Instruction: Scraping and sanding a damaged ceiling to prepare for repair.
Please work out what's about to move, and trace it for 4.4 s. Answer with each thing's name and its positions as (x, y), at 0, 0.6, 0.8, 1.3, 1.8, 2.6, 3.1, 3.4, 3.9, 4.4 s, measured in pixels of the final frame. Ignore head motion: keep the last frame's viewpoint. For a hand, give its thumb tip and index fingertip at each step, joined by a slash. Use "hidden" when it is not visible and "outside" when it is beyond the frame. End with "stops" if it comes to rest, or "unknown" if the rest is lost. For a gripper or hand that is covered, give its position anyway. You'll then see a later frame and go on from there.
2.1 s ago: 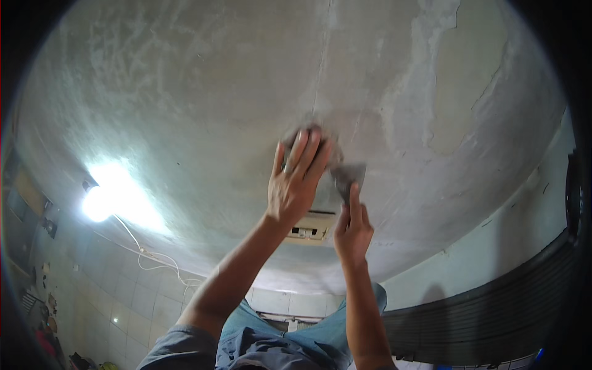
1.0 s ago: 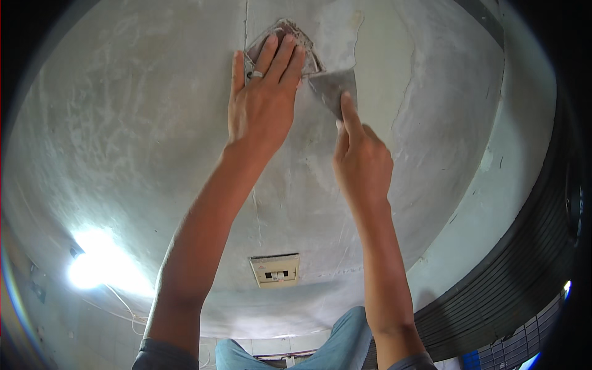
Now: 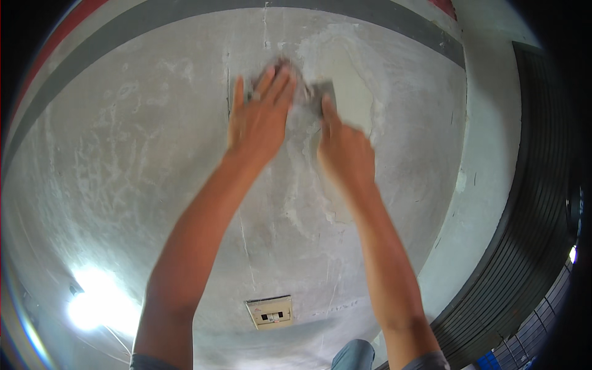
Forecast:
folded brown sandpaper: (281, 82) (297, 44) (302, 39) (300, 39) (304, 34) (311, 27) (327, 67) (346, 32) (356, 32) (365, 56)
metal putty knife: (324, 99) (347, 50) (361, 52) (397, 96) (398, 99) (377, 77) (377, 127) (379, 68) (385, 66) (389, 99)
left hand: (286, 104)/(290, 79) (301, 64)/(308, 46) (306, 59)/(313, 41) (301, 58)/(310, 41) unknown
right hand: (325, 123)/(325, 105) (355, 66)/(355, 52) (370, 61)/(369, 46) (411, 106)/(397, 101) (410, 108)/(401, 108) (382, 90)/(380, 73) (379, 145)/(380, 125) (385, 80)/(381, 64) (392, 82)/(390, 68) (393, 116)/(394, 98)

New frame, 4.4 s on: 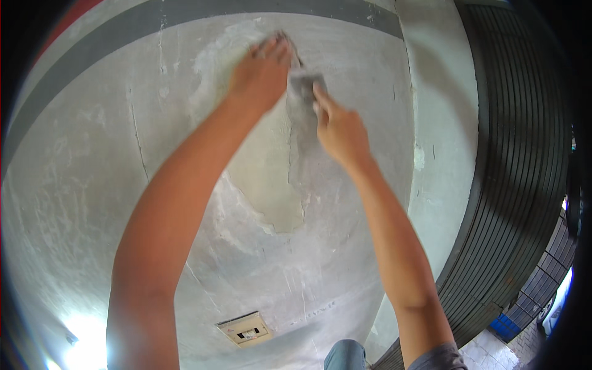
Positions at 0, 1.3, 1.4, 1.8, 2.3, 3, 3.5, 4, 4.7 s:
folded brown sandpaper: (278, 52) (295, 187) (295, 173) (301, 217) (294, 160) (293, 186) (296, 190) (298, 215) (264, 251)
metal putty knife: (310, 91) (314, 225) (313, 214) (314, 244) (317, 198) (313, 239) (314, 250) (309, 260) (299, 269)
left hand: (277, 70)/(285, 50) (295, 207)/(304, 184) (297, 194)/(306, 170) (298, 237)/(310, 214) (296, 184)/(306, 164) (293, 204)/(302, 186) (290, 207)/(305, 188) (290, 239)/(306, 217) (260, 267)/(272, 247)
right hand: (318, 108)/(316, 88) (317, 245)/(319, 224) (318, 236)/(319, 214) (315, 260)/(318, 239) (322, 224)/(324, 202) (316, 255)/(318, 234) (318, 265)/(319, 246) (309, 277)/(311, 258) (302, 285)/(301, 265)

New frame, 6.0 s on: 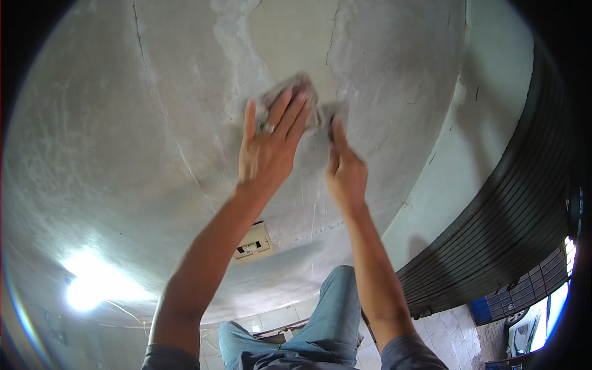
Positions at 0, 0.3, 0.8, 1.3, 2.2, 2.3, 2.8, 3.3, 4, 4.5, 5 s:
folded brown sandpaper: (292, 105) (311, 37) outside (319, 64) outside outside (320, 32) (316, 5) (318, 23) outside outside
metal putty knife: (334, 121) (348, 75) (353, 2) (345, 95) (356, 28) outside (344, 61) (346, 37) (349, 48) (358, 27) outside
left hand: (290, 132)/(303, 106) (314, 73)/(326, 49) outside (311, 84)/(328, 59) (320, 20)/(340, 1) outside (314, 54)/(335, 30) (315, 33)/(329, 12) (317, 39)/(332, 22) (328, 22)/(341, 8) outside
right hand: (331, 145)/(337, 117) (347, 102)/(351, 74) (355, 22)/(353, 1) (341, 111)/(344, 84) (353, 50)/(353, 25) (356, 7)/outside (346, 78)/(347, 54) (346, 63)/(344, 38) (350, 68)/(349, 50) (358, 46)/(356, 29) (358, 12)/(356, 5)

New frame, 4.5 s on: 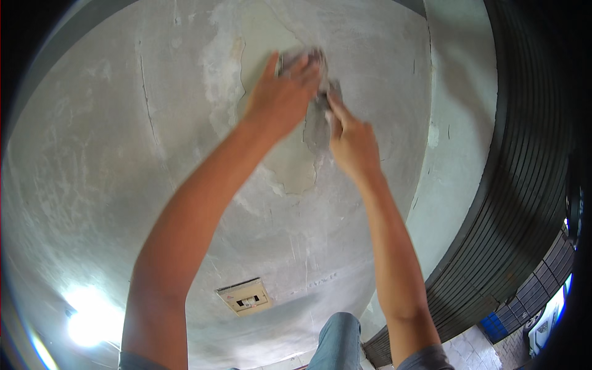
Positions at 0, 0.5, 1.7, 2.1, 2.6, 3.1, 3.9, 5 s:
folded brown sandpaper: (302, 72) (301, 43) (293, 223) (299, 188) (282, 321) (283, 334) (274, 340) (276, 339)
metal putty knife: (330, 98) (328, 62) (312, 234) (318, 207) (309, 284) (264, 331) (262, 340) (265, 338)
left hand: (304, 96)/(315, 80) (302, 72)/(316, 52) (292, 241)/(302, 221) (300, 214)/(308, 194) (268, 324)/(271, 318) (268, 334)/(277, 334) (262, 339)/(267, 337) (262, 336)/(268, 335)
right hand: (331, 117)/(329, 100) (328, 84)/(328, 75) (308, 248)/(309, 236) (311, 224)/(312, 212) (303, 299)/(313, 283) (274, 344)/(274, 332) (323, 210)/(319, 174) (312, 194)/(305, 159)

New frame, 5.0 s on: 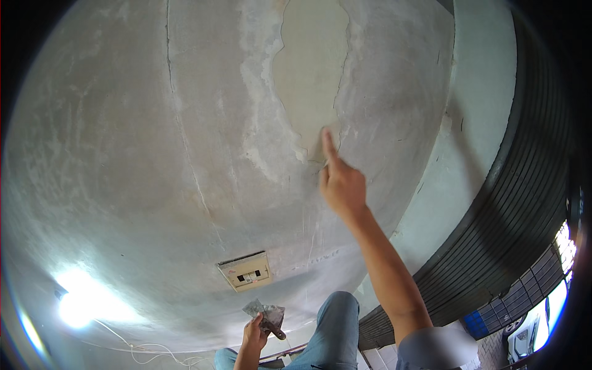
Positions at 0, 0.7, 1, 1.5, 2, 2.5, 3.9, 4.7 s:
folded brown sandpaper: (272, 316) (280, 314) (274, 314) (288, 299) (221, 128) (282, 28) (313, 42) outside
metal putty knife: (261, 315) (267, 312) (262, 313) (272, 297) (339, 136) (341, 52) (349, 69) (346, 33)
left hand: (258, 313)/(264, 313) (263, 311)/(270, 310) (263, 311)/(272, 309) (275, 303)/(281, 304) (232, 159)/(232, 133) (287, 60)/(298, 38) (313, 69)/(327, 50) (300, 14)/outside
right hand: (329, 166)/(329, 129) (340, 127)/(340, 87) (299, 229)/(296, 201) (284, 313)/(282, 294) (345, 172)/(350, 142) (345, 86)/(346, 58) (347, 99)/(348, 71) (355, 48)/(346, 24)

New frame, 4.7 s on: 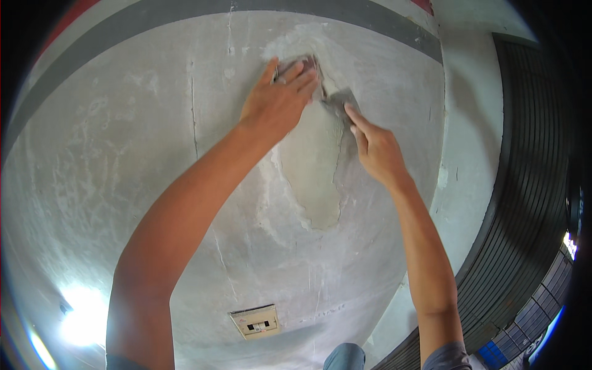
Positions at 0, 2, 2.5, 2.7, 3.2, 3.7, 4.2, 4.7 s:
folded brown sandpaper: (299, 77) (295, 20) (281, 138) (279, 50) (274, 154) (274, 166) (270, 150) (262, 134)
metal putty knife: (344, 107) (319, 38) (299, 169) (305, 74) (300, 179) (297, 187) (295, 172) (297, 156)
left hand: (304, 92)/(312, 74) (302, 43)/(307, 31) (283, 159)/(292, 137) (284, 69)/(292, 50) (283, 176)/(288, 154) (281, 187)/(285, 167) (281, 171)/(283, 151) (273, 160)/(274, 139)
right hand: (353, 122)/(344, 99) (325, 62)/(318, 49) (297, 187)/(293, 162) (307, 97)/(299, 79) (296, 200)/(295, 174) (294, 207)/(294, 183) (293, 194)/(293, 173) (294, 185)/(296, 157)

